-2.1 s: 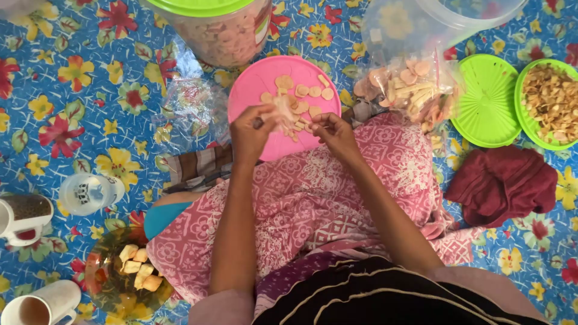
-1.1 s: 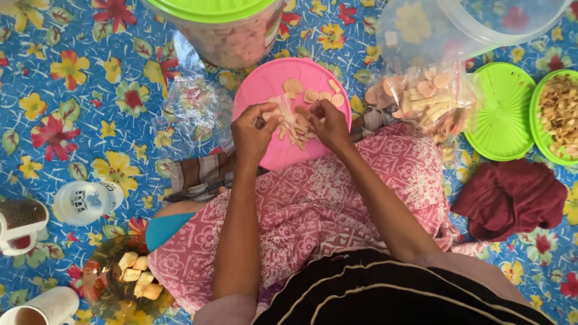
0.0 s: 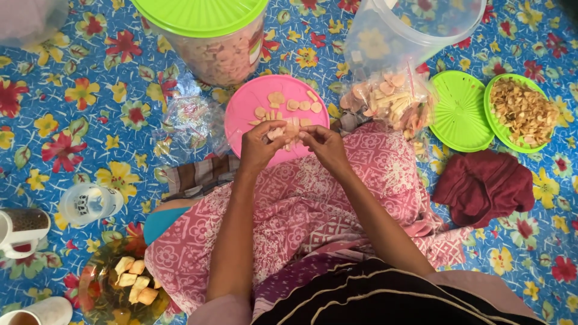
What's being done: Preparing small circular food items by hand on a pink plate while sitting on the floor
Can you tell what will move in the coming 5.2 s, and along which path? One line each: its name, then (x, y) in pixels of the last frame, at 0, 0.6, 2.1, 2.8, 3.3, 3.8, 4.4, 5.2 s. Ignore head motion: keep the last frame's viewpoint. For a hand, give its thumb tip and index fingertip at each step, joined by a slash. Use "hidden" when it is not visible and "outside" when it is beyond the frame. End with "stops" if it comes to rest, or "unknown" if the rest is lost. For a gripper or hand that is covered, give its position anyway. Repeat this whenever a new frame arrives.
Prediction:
small clear zip bag: (286, 132) (284, 137) (287, 124) (288, 132) (289, 133) (291, 131) (288, 133) (296, 146)
left hand: (291, 140)/(286, 122) (291, 146)/(292, 126) (284, 131)/(281, 116) (295, 144)/(289, 118) (299, 146)/(292, 119) (288, 134)/(284, 117) (296, 127)/(297, 125) (300, 140)/(299, 137)
right hand: (301, 136)/(302, 129) (295, 144)/(293, 138) (303, 122)/(305, 114) (297, 138)/(302, 124) (300, 131)/(303, 127) (303, 126)/(305, 124) (295, 128)/(296, 125) (298, 146)/(298, 144)

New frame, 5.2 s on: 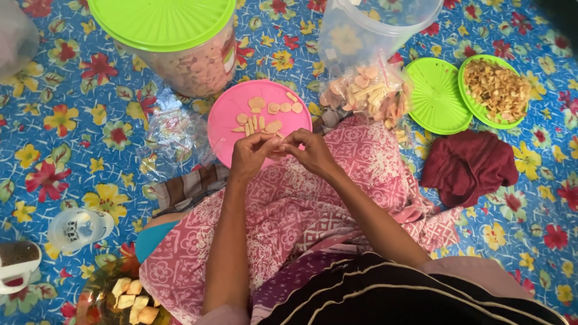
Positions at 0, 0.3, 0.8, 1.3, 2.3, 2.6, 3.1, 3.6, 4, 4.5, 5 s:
small clear zip bag: (279, 147) (277, 148) (296, 141) (437, 77) hidden hidden hidden hidden hidden hidden hidden
left hand: (281, 140)/(281, 138) (276, 139)/(276, 143) (270, 130)/(279, 132) (262, 129)/(265, 125) (171, 134)/(167, 127) (209, 132)/(206, 130) (195, 139)/(179, 134) (183, 138)/(181, 135) (167, 157)/(141, 149) (162, 156)/(139, 157) (137, 151)/(144, 151)
right hand: (281, 147)/(281, 145) (286, 150)/(287, 147) (313, 145)/(314, 142) (444, 86)/(447, 80) (325, 142)/(323, 136) (324, 146)/(319, 139) (322, 145)/(319, 140) (322, 144)/(317, 140) (322, 145)/(318, 141) (324, 148)/(319, 142) (325, 151)/(321, 146)

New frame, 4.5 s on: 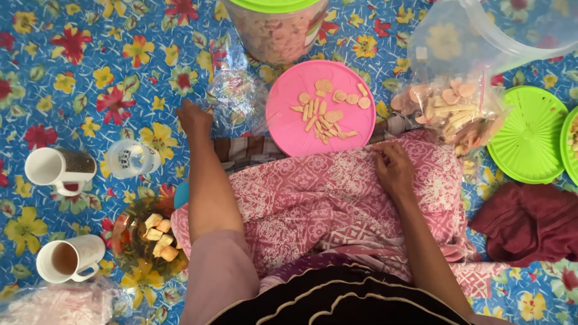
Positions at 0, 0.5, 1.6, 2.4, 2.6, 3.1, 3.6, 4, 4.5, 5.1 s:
small clear zip bag: hidden hidden (234, 113) (298, 112) (297, 125) (310, 138) (317, 137) (320, 135) (318, 129) (314, 131)
crumpled clear plastic packet of bags: (237, 97) (231, 99) (234, 129) (226, 129) stops
left hand: (212, 112)/(192, 106) (193, 102)/(199, 103) (218, 108)/(219, 104) (225, 98)/(221, 90) (287, 123)/(289, 118) (310, 137)/(309, 133) (321, 139)/(318, 134) (312, 133)/(312, 132) (318, 132)/(313, 130) (321, 145)/(317, 119)
right hand: (374, 156)/(371, 148) (374, 158)/(372, 152) (246, 114)/(249, 97) (307, 117)/(308, 117) (306, 131)/(309, 131) (310, 144)/(316, 143) (317, 146)/(320, 143) (323, 142)/(328, 140) (332, 139)/(324, 137) (337, 142)/(330, 138)

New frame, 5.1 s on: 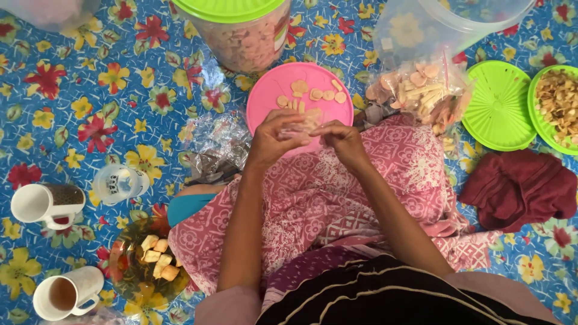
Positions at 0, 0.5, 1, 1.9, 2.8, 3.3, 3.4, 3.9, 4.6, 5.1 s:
small clear zip bag: (300, 129) (292, 116) (288, 108) (295, 116) (304, 126) (284, 109) (279, 105) (276, 99) (282, 102) (296, 117)
scalloped beige cracker: (300, 87) (300, 87) (300, 87) (300, 87) (300, 87) (300, 87) (300, 87) (298, 86) (304, 101) hidden
left hand: (308, 142)/(301, 117) (289, 123)/(282, 112) (283, 112)/(276, 104) (291, 120)/(288, 111) (301, 133)/(301, 118) (277, 114)/(274, 100) (272, 110)/(269, 97) (271, 105)/(266, 92) (277, 106)/(274, 93) (294, 123)/(292, 105)
right hand: (324, 138)/(316, 134) (331, 120)/(325, 112) (322, 115)/(318, 107) (317, 118)/(319, 113) (310, 133)/(313, 127) (324, 116)/(324, 110) (326, 109)/(326, 104) (304, 93)/(305, 77) (312, 106)/(314, 97) (313, 119)/(315, 111)

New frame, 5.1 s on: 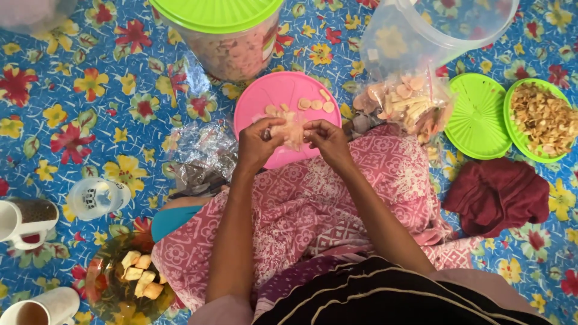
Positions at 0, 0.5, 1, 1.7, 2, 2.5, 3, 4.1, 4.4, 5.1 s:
small clear zip bag: (288, 131) (288, 132) (272, 117) (273, 121) (281, 121) (286, 130) (287, 131) (286, 135) (285, 134) (294, 143)
left hand: (286, 138)/(284, 120) (280, 135)/(280, 118) (269, 123)/(264, 107) (273, 125)/(269, 110) (276, 127)/(273, 111) (285, 135)/(279, 112) (292, 137)/(282, 111) (290, 128)/(289, 123) (284, 126)/(283, 125) (286, 130)/(284, 141)
right hand: (305, 133)/(306, 125) (305, 135)/(308, 121) (318, 129)/(316, 122) (303, 126)/(304, 122) (306, 124)/(307, 116) (306, 128)/(308, 120) (301, 134)/(307, 118) (294, 132)/(294, 129) (295, 133)/(297, 131) (310, 146)/(313, 146)

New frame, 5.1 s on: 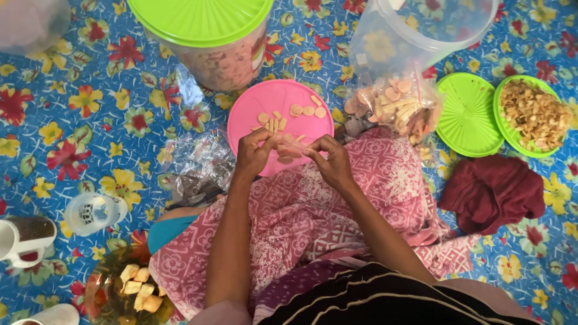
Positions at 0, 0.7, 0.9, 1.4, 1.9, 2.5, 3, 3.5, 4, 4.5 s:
small clear zip bag: (288, 149) (295, 161) (297, 159) (294, 156) (315, 133) hidden hidden hidden hidden hidden
small clear zip bag: hidden hidden hidden hidden hidden hidden hidden hidden (183, 119) (295, 143)
left hand: (279, 137)/(278, 147) (295, 154)/(295, 155) (294, 151)/(294, 154) (287, 141)/(290, 146) (273, 133)/(274, 124) (186, 139)/(182, 133) (229, 162)/(225, 151) (212, 151)/(213, 150) (184, 138)/(184, 140) (276, 136)/(276, 132)
right hand: (304, 151)/(307, 151) (300, 159)/(301, 157) (302, 159)/(304, 158) (308, 157)/(310, 158) (330, 134)/(328, 133) (351, 141)/(354, 131) (339, 155)/(335, 150) (339, 159)/(336, 154) (337, 160)/(337, 155) (309, 146)/(299, 143)

